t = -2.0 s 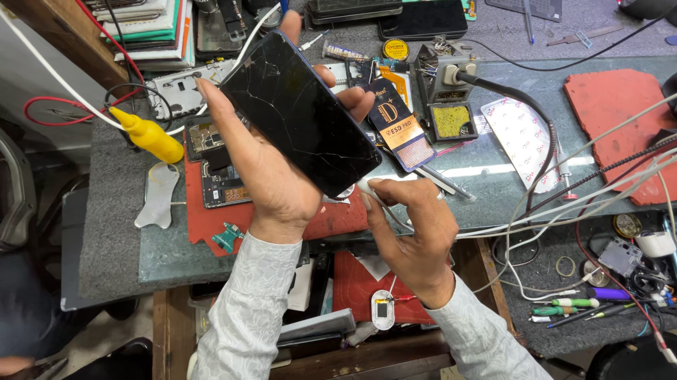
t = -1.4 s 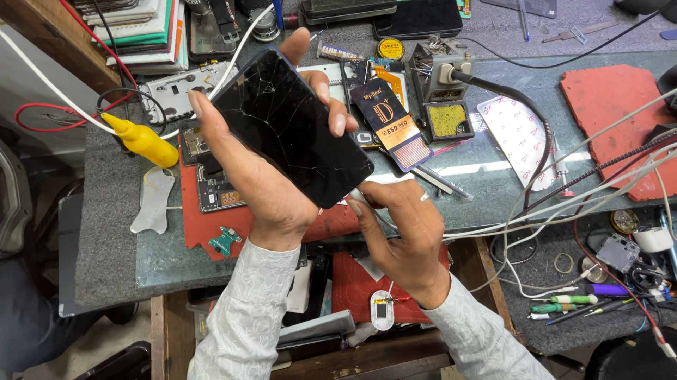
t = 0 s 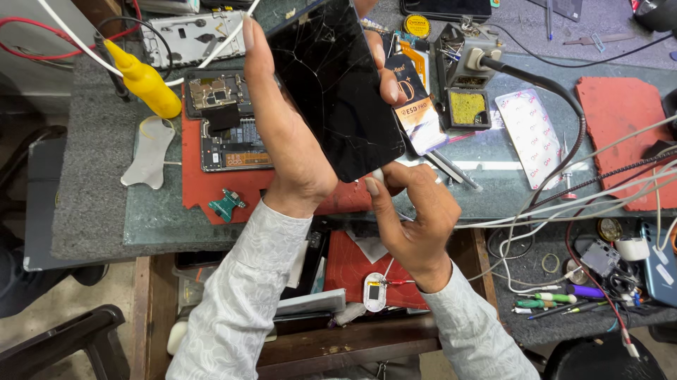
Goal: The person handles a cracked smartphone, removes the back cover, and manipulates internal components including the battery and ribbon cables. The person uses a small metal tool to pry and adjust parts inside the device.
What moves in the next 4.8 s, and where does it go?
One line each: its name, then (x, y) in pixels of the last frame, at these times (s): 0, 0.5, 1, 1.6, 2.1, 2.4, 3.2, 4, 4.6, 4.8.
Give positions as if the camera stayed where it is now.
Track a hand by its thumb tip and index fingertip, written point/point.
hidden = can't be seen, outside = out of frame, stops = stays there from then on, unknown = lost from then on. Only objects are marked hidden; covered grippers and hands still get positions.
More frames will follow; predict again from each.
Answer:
blue Oppo smartphone with cracked screen: (332, 87) (331, 92) (330, 91) (324, 99) (317, 102) stops
white charging cable: (378, 175) (375, 175) (371, 179) (361, 186) (358, 190) stops
left hand: (238, 36)/(360, 42) (239, 39)/(353, 59) (238, 35)/(356, 54) (240, 44)/(363, 30) (236, 57)/(355, 44) (229, 53)/(350, 43) (227, 62)/(351, 46) (230, 53)/(349, 47) (230, 52)/(352, 45) (231, 57)/(350, 52)
right hand: (370, 177)/(380, 175) (368, 178)/(381, 171) (364, 182)/(376, 175) (357, 192)/(365, 178) (354, 194)/(361, 185) stops

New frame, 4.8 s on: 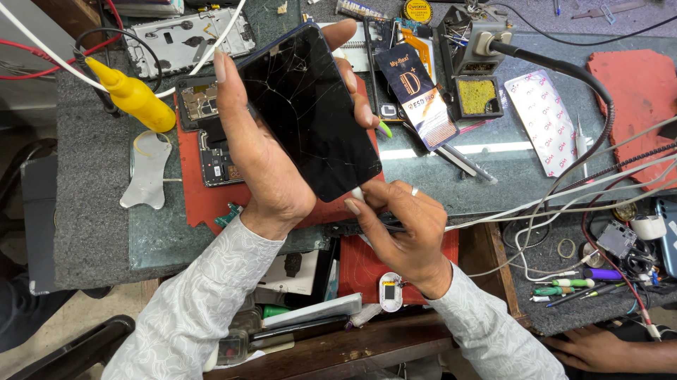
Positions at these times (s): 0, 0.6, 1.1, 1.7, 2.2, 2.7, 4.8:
blue Oppo smartphone with cracked screen: (311, 111) (351, 87) (333, 95) (302, 81) (365, 109) (351, 133) hidden
white charging cable: (358, 193) (374, 184) (369, 182) (459, 228) (365, 258) stops
red test clip with wire: (410, 283) (410, 283) (410, 283) (410, 283) (410, 283) (410, 283) (415, 307)
left hand: (208, 67)/(343, 48) (341, 85)/(348, 48) (268, 74)/(364, 72) (248, 65)/(255, 9) (369, 111)/(356, 51) (313, 77)/(354, 92) unknown
right hand: (350, 199)/(362, 191) (375, 188)/(369, 176) (363, 192)/(361, 169) (359, 229)/(355, 221) (388, 188)/(397, 142) (421, 174)/(421, 151) (410, 316)/(403, 265)

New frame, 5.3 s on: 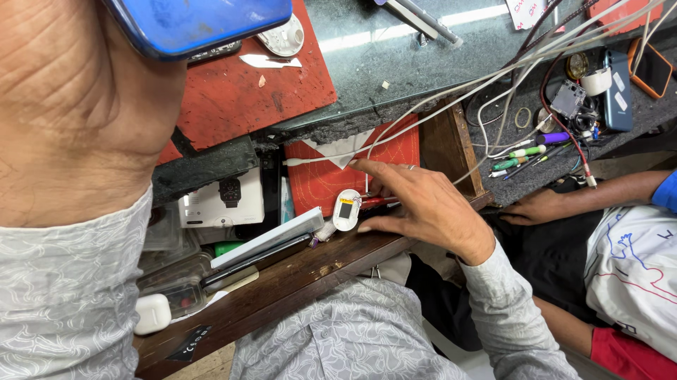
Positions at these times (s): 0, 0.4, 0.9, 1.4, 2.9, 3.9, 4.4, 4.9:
blue Oppo smartphone with cracked screen: hidden hidden (155, 13) (163, 11) (164, 25) (166, 29) (168, 31) (262, 88)
small white oval device with battery: (346, 210) (349, 213) (379, 174) (380, 173) (383, 162) (389, 157) (390, 155) (399, 152)
red test clip with wire: (379, 201) (389, 184) (402, 162) (408, 162) (406, 160) hidden hidden hidden
right hand: (361, 229)/(355, 157) (351, 218)/(356, 170) (388, 148)/(380, 134) (393, 196)/(411, 155) (372, 183)/(402, 150) (373, 175)/(412, 150) (373, 175)/(414, 154) (387, 172)/(420, 147)

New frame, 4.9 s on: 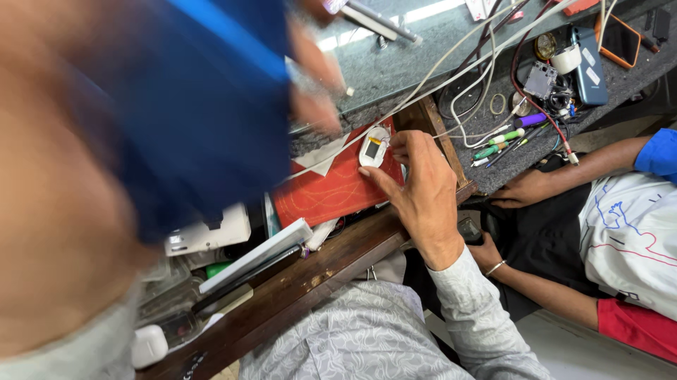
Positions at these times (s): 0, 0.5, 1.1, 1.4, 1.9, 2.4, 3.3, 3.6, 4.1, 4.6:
blue Oppo smartphone with cracked screen: (196, 106) (371, 210) (377, 202) (391, 204) (52, 66) outside (11, 24) (16, 7) (2, 9) outside
small white oval device with battery: (373, 148) (370, 146) (368, 143) (373, 143) (367, 139) (361, 135) stops
left hand: (276, 134)/(275, 99) (348, 213)/(356, 180) (358, 207)/(360, 168) (374, 223)/(386, 158) outside outside outside outside outside outside
right hand: (364, 169)/(394, 140) (403, 147)/(404, 137) (401, 146)/(403, 136) (420, 139)/(419, 120) (269, 59)/(263, 38) (170, 195)/(145, 54) (215, 76)/(170, 42) (223, 59)/(185, 32) (221, 82)/(197, 46) (173, 143)/(132, 103)

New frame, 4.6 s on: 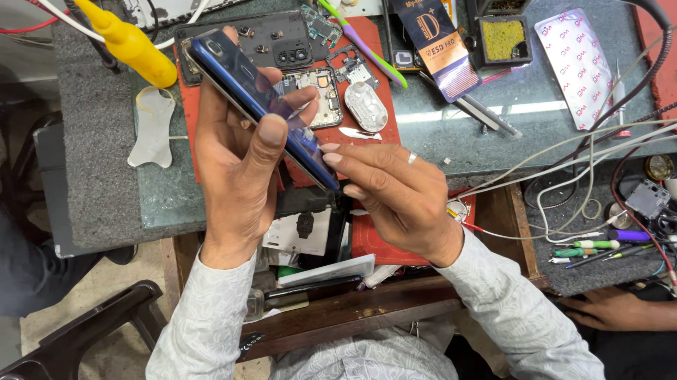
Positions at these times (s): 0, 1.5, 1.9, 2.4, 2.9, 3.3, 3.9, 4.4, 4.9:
blue Oppo smartphone with cracked screen: (264, 110) (289, 122) (292, 130) (315, 147) (303, 198) (301, 266) (303, 293) (309, 292) (317, 295)
left hand: (276, 130)/(230, 50) (337, 145)/(235, 66) (339, 145)/(253, 69) (330, 159)/(300, 74) (321, 225)/(285, 134) (323, 282)/(287, 195) (323, 318)/(303, 243) (317, 325)/(318, 254) (320, 327)/(334, 263)
right hand: (341, 184)/(334, 155) (340, 189)/(339, 173) (343, 195)/(347, 180) (345, 190)/(353, 171) (336, 225)/(335, 200) (327, 261)/(326, 220) (333, 272)/(327, 265) (345, 285)/(338, 280) (357, 297)/(348, 290)

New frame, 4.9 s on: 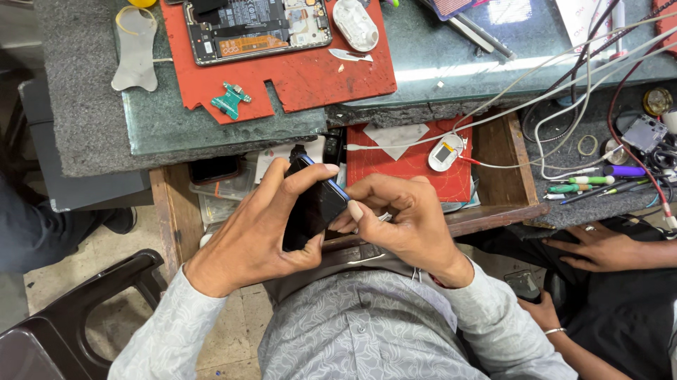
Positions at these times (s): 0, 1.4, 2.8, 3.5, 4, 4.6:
blue Oppo smartphone with cracked screen: (313, 206) (233, 187) (234, 205) (229, 200) (231, 202) (252, 219)
left hand: (318, 240)/(327, 164) (236, 184)/(155, 154) (233, 226)/(182, 137) (213, 201)/(181, 145) (219, 200)/(187, 151) (204, 228)/(230, 140)
right hand: (353, 208)/(344, 205) (314, 225)/(306, 204) (301, 264)/(311, 238) (302, 225)/(288, 204) (304, 224)/(296, 208) (317, 242)/(288, 229)

